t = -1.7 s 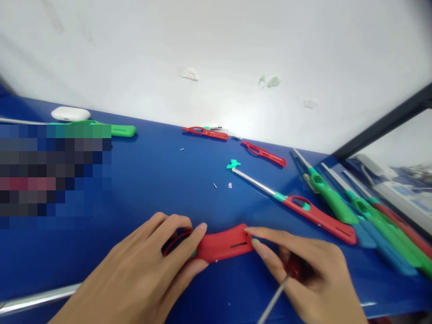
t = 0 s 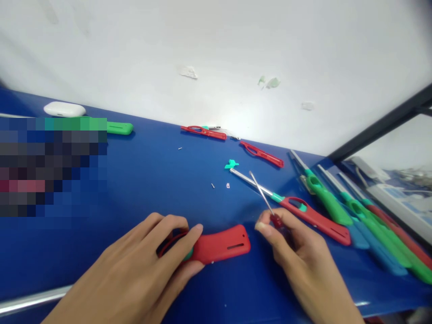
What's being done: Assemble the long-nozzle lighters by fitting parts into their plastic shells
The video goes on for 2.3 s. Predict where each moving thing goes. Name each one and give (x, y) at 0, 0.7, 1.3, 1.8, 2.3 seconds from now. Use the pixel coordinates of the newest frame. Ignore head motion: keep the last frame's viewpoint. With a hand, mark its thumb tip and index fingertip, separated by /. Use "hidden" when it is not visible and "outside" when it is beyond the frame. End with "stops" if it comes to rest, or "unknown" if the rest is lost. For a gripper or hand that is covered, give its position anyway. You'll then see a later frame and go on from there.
small screwdriver: (273, 216) (264, 224) (259, 235) (256, 231) (257, 236)
left hand: (180, 255)/(205, 247) (187, 257)/(205, 240) (183, 257)/(206, 241) (178, 261)/(206, 241) (164, 266)/(200, 255)
right hand: (258, 219)/(259, 235) (249, 224)/(242, 221) (244, 231)/(247, 241) (246, 227)/(242, 236) (243, 232)/(242, 242)

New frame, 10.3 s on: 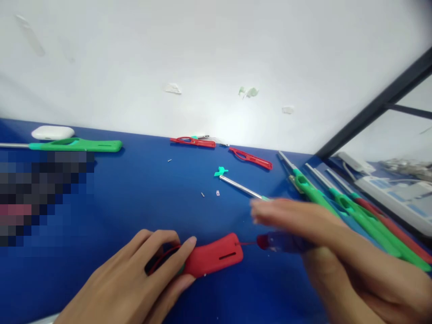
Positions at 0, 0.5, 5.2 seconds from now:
red long-nozzle lighter: (193, 260) (191, 259) (388, 217)
small screwdriver: (260, 241) hidden (243, 213)
right hand: (281, 233)/(252, 232) (278, 241)/(276, 252) (310, 189)/(310, 184)

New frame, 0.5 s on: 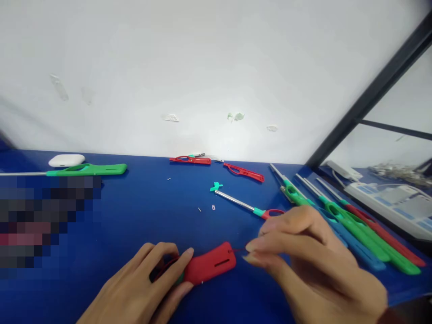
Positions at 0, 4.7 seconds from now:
red long-nozzle lighter: (190, 270) (369, 221)
right hand: (256, 244)/(250, 250) (300, 199)/(300, 194)

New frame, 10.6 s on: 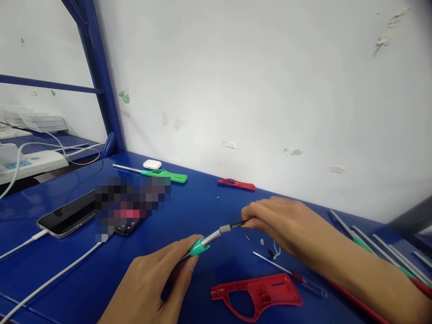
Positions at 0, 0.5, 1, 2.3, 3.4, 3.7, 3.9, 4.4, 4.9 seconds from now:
metal nozzle tube with green collar: (198, 248) (200, 261) (204, 269) (204, 263) (206, 263) stops
black hose with white wires: (239, 224) (245, 238) (239, 249) (241, 244) (240, 242) (242, 243) (241, 242) (241, 245) (243, 245)
left hand: (196, 256)/(205, 239) (198, 265)/(210, 259) (198, 273)/(208, 280) (201, 280)/(207, 267) (205, 276)/(210, 273) (204, 276)/(210, 271) (202, 278)/(207, 272) (204, 277)/(206, 282) (204, 280)/(204, 288)
right hand: (246, 220)/(246, 228) (254, 234)/(250, 242) (256, 246)/(242, 257) (251, 250)/(236, 233) (267, 238)/(252, 232) (272, 237)/(256, 238) (270, 237)/(257, 237) (276, 241)/(271, 255) (273, 238)/(263, 242)

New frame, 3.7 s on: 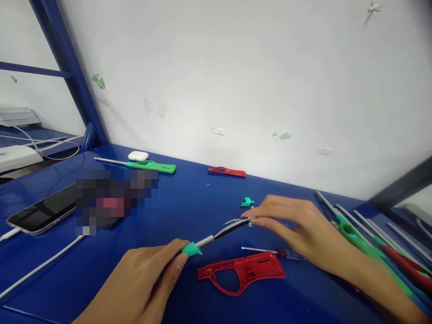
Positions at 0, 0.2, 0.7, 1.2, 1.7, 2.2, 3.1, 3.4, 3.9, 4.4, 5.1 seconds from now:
metal nozzle tube with green collar: (191, 249) (191, 249) (191, 249) (192, 251) (192, 250) (191, 257) (170, 263) (170, 265) stops
black hose with white wires: (230, 228) (230, 226) (230, 229) (232, 229) (232, 229) (233, 236) (217, 253) (218, 251) (224, 251) (220, 250) (217, 253)
left hand: (187, 260)/(195, 255) (185, 262)/(193, 257) (188, 261)/(192, 266) (188, 264)/(190, 272) (187, 261)/(195, 258) (192, 264)/(193, 252) (183, 268)/(204, 251) (181, 267)/(208, 246) (168, 269)/(213, 256) (167, 269)/(212, 255) (177, 268)/(208, 252)
right hand: (255, 219)/(241, 221) (253, 219)/(242, 220) (259, 222)/(254, 236) (257, 219)/(247, 225) (258, 220)/(244, 220) (260, 225)/(241, 225) (236, 248)/(216, 248) (237, 249)/(215, 245) (243, 250)/(214, 246) (246, 249)/(217, 248) (257, 252)/(219, 257)

